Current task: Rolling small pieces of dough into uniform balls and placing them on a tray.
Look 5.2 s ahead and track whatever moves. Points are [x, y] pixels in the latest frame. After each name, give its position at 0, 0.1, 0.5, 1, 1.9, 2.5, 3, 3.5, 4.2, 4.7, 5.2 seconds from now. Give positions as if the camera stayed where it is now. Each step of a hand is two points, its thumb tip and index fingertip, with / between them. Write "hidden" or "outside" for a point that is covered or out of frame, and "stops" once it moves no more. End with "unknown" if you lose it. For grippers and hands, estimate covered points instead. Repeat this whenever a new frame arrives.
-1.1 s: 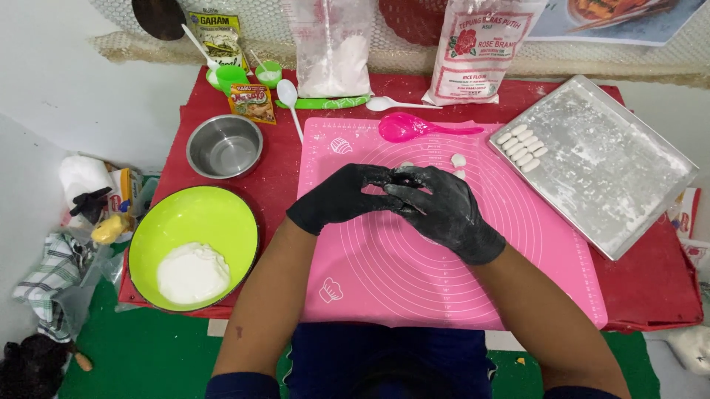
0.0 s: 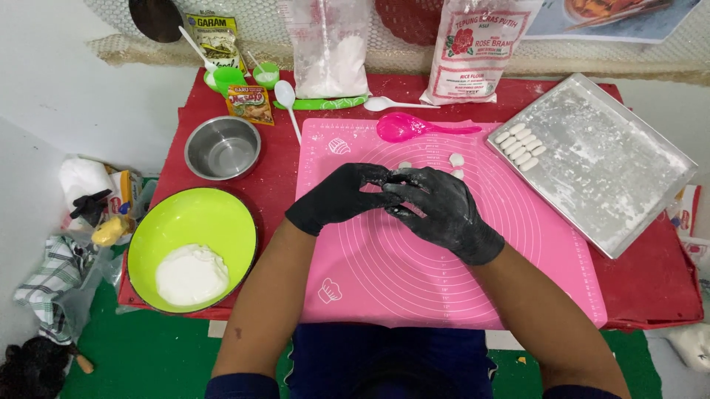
small white dough piece: hidden hidden hidden hidden [395, 188] hidden hidden hidden [407, 216] [410, 223] [414, 230]
left hand: [398, 197]/[401, 188] [399, 197]/[402, 187] [388, 177]/[395, 177] [396, 189]/[399, 182] [398, 192]/[399, 184] [395, 186]/[398, 181] [393, 177]/[400, 175] [372, 158]/[384, 155] [367, 161]/[358, 162] stops
right hand: [387, 205]/[388, 188] [390, 205]/[390, 189] [395, 196]/[391, 185] [395, 194]/[396, 180] [391, 193]/[394, 180] [397, 190]/[391, 178] [407, 196]/[398, 187] [395, 209]/[392, 207] [437, 230]/[428, 195] [399, 249]/[392, 198] [421, 288]/[413, 232]

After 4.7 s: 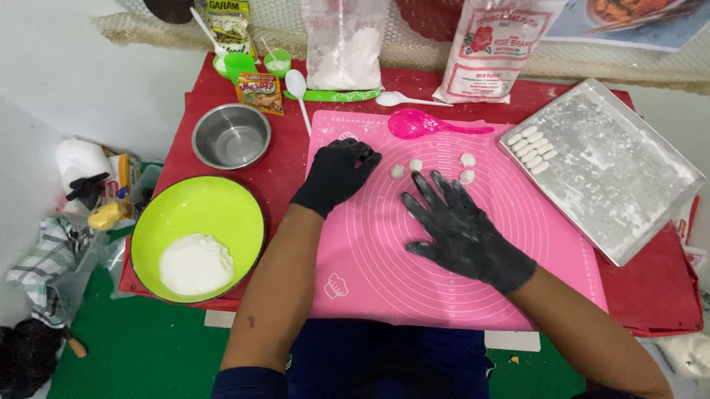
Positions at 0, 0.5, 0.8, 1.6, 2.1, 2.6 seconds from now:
right hand: [407, 248]/[403, 197] [429, 289]/[426, 232] [392, 240]/[395, 183] [416, 282]/[417, 220] [428, 300]/[423, 235] [398, 266]/[403, 201]

